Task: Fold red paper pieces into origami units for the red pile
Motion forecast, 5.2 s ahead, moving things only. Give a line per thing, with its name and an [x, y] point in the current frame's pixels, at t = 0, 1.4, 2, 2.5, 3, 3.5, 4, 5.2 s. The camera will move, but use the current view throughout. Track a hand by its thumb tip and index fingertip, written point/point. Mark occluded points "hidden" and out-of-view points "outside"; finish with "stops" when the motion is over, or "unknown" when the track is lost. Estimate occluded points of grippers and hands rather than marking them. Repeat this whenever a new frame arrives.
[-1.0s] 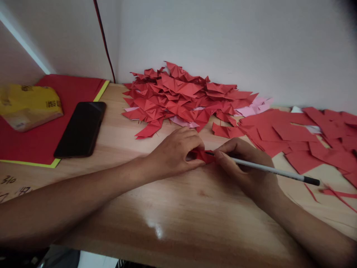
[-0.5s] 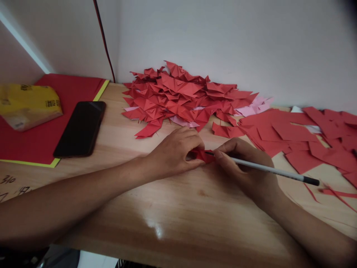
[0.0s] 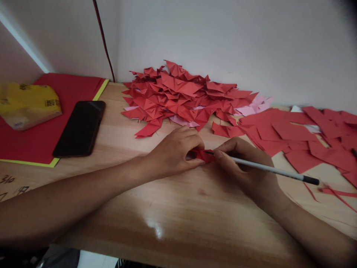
white pen with black ends: [263, 167] [271, 167] [267, 167] stops

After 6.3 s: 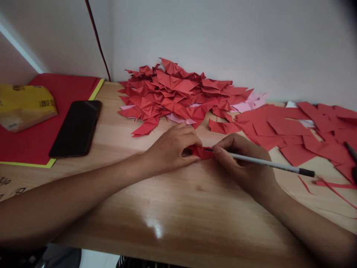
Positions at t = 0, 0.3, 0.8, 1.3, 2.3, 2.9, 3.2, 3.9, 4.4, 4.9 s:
white pen with black ends: [259, 162] [259, 162] [259, 161] [266, 162] [258, 161] [258, 161] [257, 161] [242, 165] [247, 160] [252, 158]
folded red origami unit: [201, 153] [201, 153] [200, 152] [202, 153] [200, 152] [200, 152] [200, 152] [203, 150] [205, 145] [208, 116]
left hand: [204, 157]/[201, 151] [203, 157]/[200, 151] [203, 157]/[201, 152] [203, 158]/[201, 151] [202, 157]/[202, 151] [201, 157]/[201, 152] [203, 158]/[202, 151] [208, 159]/[210, 148] [204, 155]/[205, 141] [206, 125]/[206, 112]
right hand: [216, 148]/[219, 156] [215, 148]/[219, 156] [215, 148]/[219, 156] [219, 146]/[223, 154] [216, 149]/[219, 156] [216, 149]/[219, 156] [215, 150]/[220, 157] [216, 146]/[213, 142] [226, 140]/[223, 139] [237, 135]/[231, 139]

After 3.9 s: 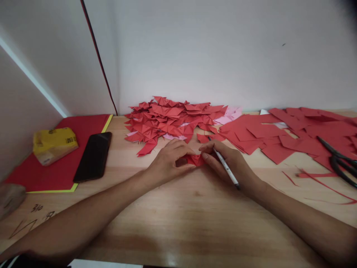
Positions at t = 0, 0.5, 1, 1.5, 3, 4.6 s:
white pen with black ends: [226, 167] [231, 163] [236, 162] [237, 161] [246, 139] [247, 143]
folded red origami unit: [194, 159] [195, 155] [191, 134] [189, 101] hidden hidden
left hand: [199, 166]/[199, 157] [195, 164]/[195, 152] [190, 141]/[189, 131] [192, 104]/[192, 97] [193, 166]/[199, 168] [193, 165]/[197, 167]
right hand: [205, 155]/[202, 153] [210, 149]/[209, 149] [217, 144]/[214, 148] [215, 146]/[212, 146] [256, 140]/[243, 135] [257, 141]/[244, 141]

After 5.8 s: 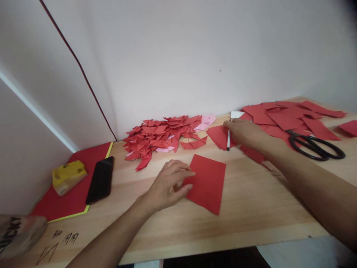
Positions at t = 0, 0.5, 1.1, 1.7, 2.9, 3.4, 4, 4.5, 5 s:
red paper square: [205, 182] [206, 185] [205, 186] [202, 184] [181, 164] [179, 166] [175, 164] [176, 164] [176, 168]
left hand: [192, 186]/[197, 176] [200, 196]/[201, 199] [202, 197]/[197, 181] [193, 185]/[191, 177] [163, 161]/[168, 163] [180, 177]/[182, 179] [176, 176]/[178, 180] [170, 170]/[169, 174] [171, 176]/[180, 169]
right hand: [234, 130]/[226, 130] [209, 136]/[203, 136] [205, 169]/[208, 167] [203, 167]/[204, 165] [196, 161]/[190, 166] [195, 167]/[190, 165] [197, 162]/[195, 163] [193, 160]/[196, 165] [194, 163]/[200, 167]

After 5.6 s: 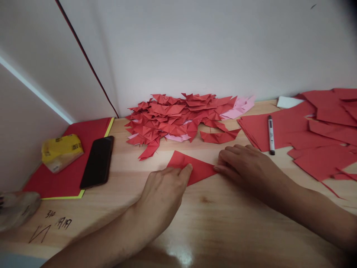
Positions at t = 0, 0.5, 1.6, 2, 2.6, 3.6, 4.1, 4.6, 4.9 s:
red paper square: [190, 167] [190, 167] [190, 168] [189, 167] [184, 169] [184, 173] [183, 176] [193, 191] [194, 187]
left hand: [177, 180]/[190, 170] [176, 180]/[188, 168] [178, 182]/[189, 169] [182, 182]/[190, 172] [228, 220]/[220, 170] [195, 236]/[188, 189] [187, 227]/[188, 193] [181, 222]/[188, 198] [179, 218]/[186, 194]
right hand: [214, 164]/[225, 169] [219, 161]/[225, 168] [220, 198]/[219, 176] [204, 214]/[198, 180] [209, 208]/[196, 188] [193, 214]/[184, 182] [194, 190]/[194, 161] [199, 252]/[193, 207] [190, 230]/[193, 193]

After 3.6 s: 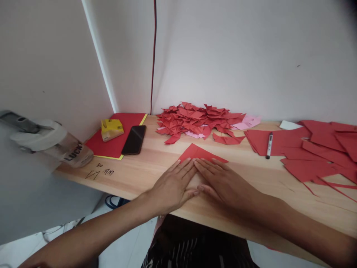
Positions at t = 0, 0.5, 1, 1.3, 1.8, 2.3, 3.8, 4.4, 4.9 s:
red paper square: [198, 155] [196, 158] [203, 165] [204, 165] [210, 172] [214, 176] [216, 179] [210, 180] [213, 198]
left hand: [200, 194]/[199, 166] [195, 187]/[198, 170] [191, 184]/[198, 172] [190, 182]/[197, 169] [196, 179]/[198, 164] [202, 176]/[205, 157] [199, 200]/[203, 179] [198, 216]/[204, 198] [195, 231]/[204, 224]
right hand: [200, 183]/[196, 164] [203, 170]/[205, 152] [202, 201]/[201, 178] [196, 194]/[201, 172] [198, 219]/[206, 191] [180, 226]/[190, 195] [208, 214]/[208, 191] [209, 181]/[201, 170] [215, 195]/[211, 170]

